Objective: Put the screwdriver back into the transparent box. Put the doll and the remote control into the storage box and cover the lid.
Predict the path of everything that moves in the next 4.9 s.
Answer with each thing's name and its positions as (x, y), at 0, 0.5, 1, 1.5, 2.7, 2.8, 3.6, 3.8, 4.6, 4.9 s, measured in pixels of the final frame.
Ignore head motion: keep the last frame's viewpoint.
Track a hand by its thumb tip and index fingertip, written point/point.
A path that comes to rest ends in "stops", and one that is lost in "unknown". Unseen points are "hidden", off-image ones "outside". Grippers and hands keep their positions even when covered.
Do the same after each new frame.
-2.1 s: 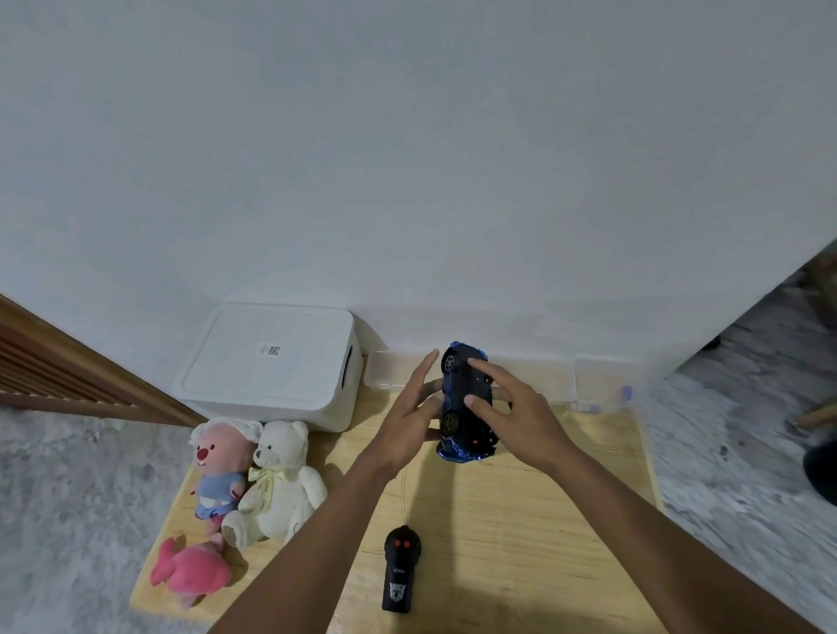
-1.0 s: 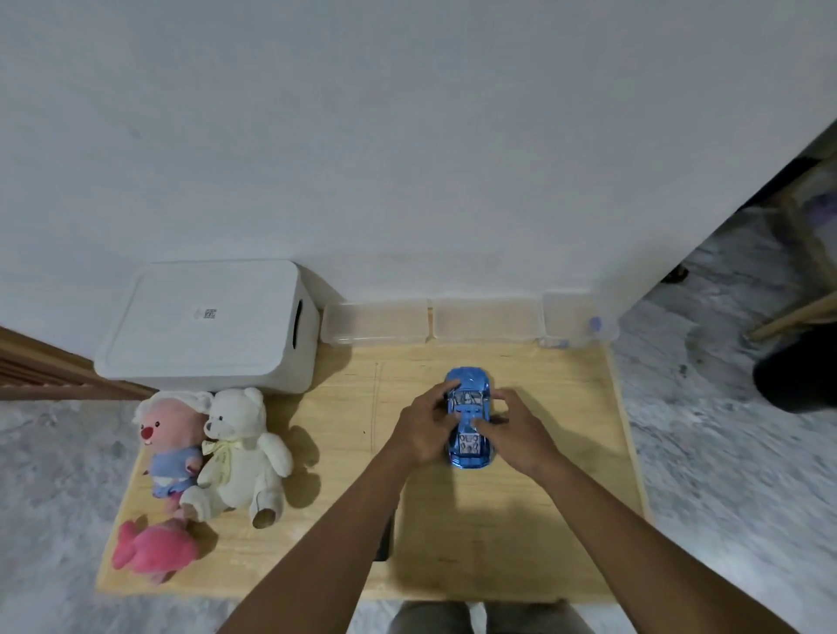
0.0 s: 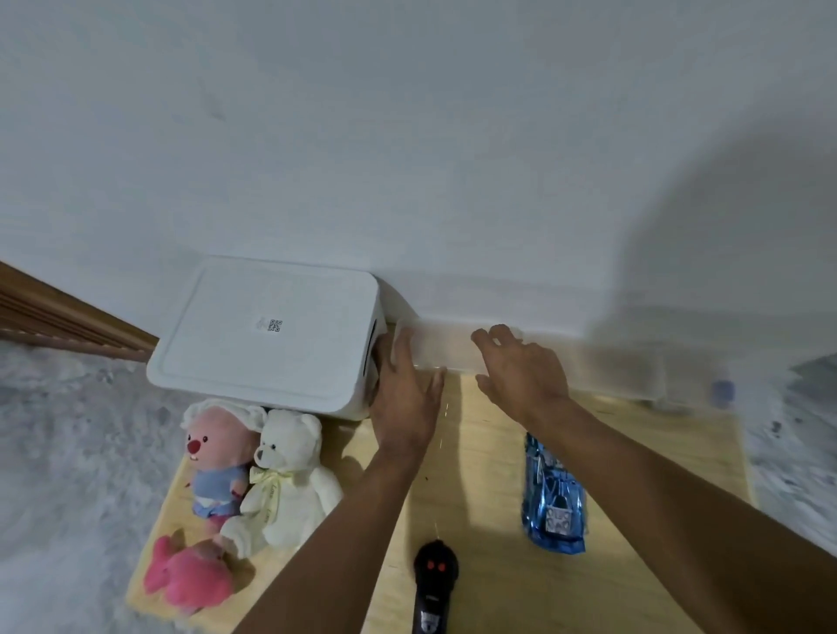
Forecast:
transparent box with hinged lid: (447, 348) (448, 345) (452, 329) (454, 335) (456, 338) (459, 339) (457, 361) stops
white storage box lid: (268, 331) (268, 331) (268, 331) (268, 331) (268, 331) (268, 331) (268, 331) (268, 331) (299, 323) (310, 319)
left hand: (442, 364)/(404, 326) (440, 367)/(420, 330) (442, 359)/(410, 308) (439, 365)/(410, 306) (436, 369)/(408, 308) (438, 375)/(410, 314) (432, 403)/(416, 350) (408, 336)/(411, 316) (232, 369)/(195, 310) (226, 366)/(190, 310)
right hand: (485, 371)/(482, 334) (478, 369)/(479, 338) (480, 342)/(489, 330) (493, 354)/(494, 336) (481, 359)/(475, 350) (500, 372)/(496, 359) (492, 380)/(482, 358) (458, 358)/(456, 341) (297, 376)/(361, 313) (304, 368)/(354, 318)

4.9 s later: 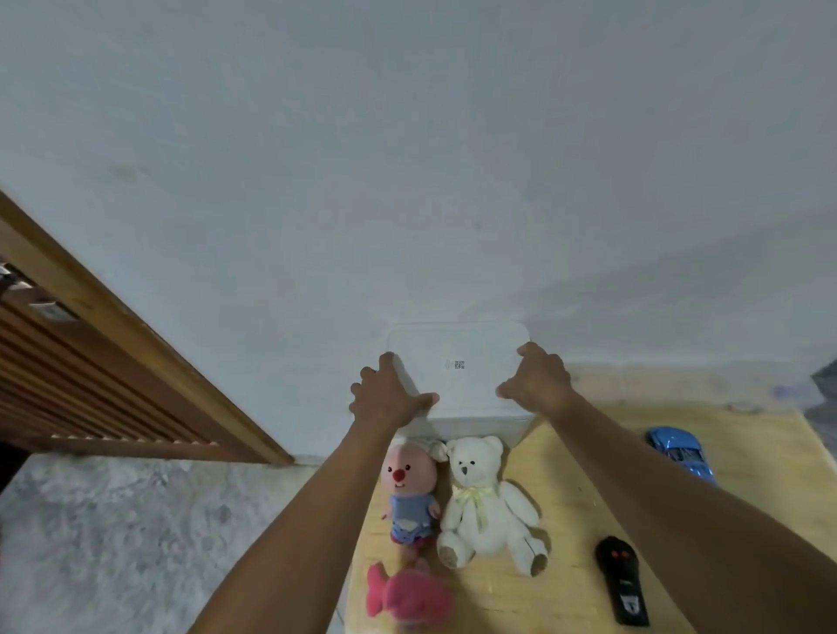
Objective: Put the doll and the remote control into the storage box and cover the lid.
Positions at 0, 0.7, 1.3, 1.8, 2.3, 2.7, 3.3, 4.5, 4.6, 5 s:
black remote control: (623, 580) (623, 580) (623, 580) (623, 580) (623, 580) (623, 580) (623, 580) (623, 580) (613, 577) (594, 464)
white storage box lid: (459, 367) (674, 394) outside outside outside stops
pink plush doll in blue outfit: (411, 492) (411, 492) (411, 492) (411, 492) (411, 492) (412, 482) (406, 350) (418, 375) stops
white teddy bear: (485, 505) (485, 505) (485, 505) (485, 505) (485, 505) (476, 497) (462, 332) (469, 375) stops
pink plush fish: (411, 595) (411, 595) (411, 595) (411, 595) (411, 595) (411, 595) (411, 595) (411, 595) (431, 597) (467, 495)
left hand: (437, 397)/(390, 362) (643, 416)/(596, 367) outside/(828, 575) (825, 572)/(792, 543) (437, 474)/(409, 446) (427, 477)/(407, 451) (417, 354)/(389, 320) (455, 603)/(449, 542) outside/(437, 570) (475, 523)/(473, 475)
right hand: (500, 390)/(522, 354) (724, 443)/(736, 399) outside outside (494, 511)/(508, 447) (465, 506)/(497, 449) (455, 345)/(487, 283) (591, 567)/(619, 531) (603, 592)/(628, 554) (589, 484)/(599, 433)

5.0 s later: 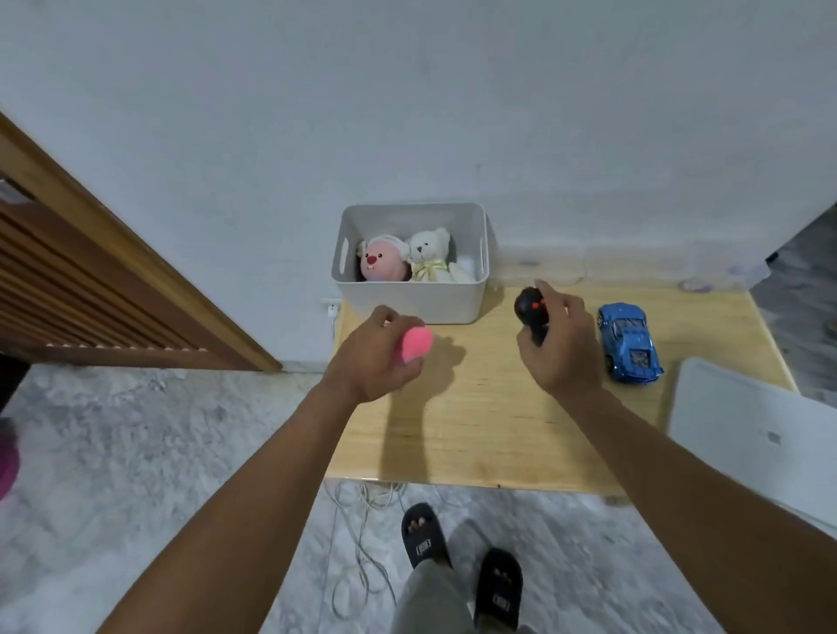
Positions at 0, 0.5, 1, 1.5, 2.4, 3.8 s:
black remote control: (534, 315) (436, 258) (446, 276) (446, 276) (446, 276) hidden
white storage box lid: (765, 439) (765, 439) (765, 439) (765, 439) (760, 288) (404, 230)
pink plush fish: (415, 344) (395, 252) (401, 261) (407, 269) (407, 269) hidden
left hand: (419, 365)/(420, 327) (395, 270)/(389, 238) (419, 240)/(417, 225) (720, 368)/(706, 335) (701, 299)/(689, 259) (385, 250)/(363, 214)
right hand: (527, 332)/(541, 287) (441, 261)/(439, 249) (476, 229)/(469, 223) (799, 387)/(829, 365) (746, 319)/(802, 285) (424, 261)/(448, 222)

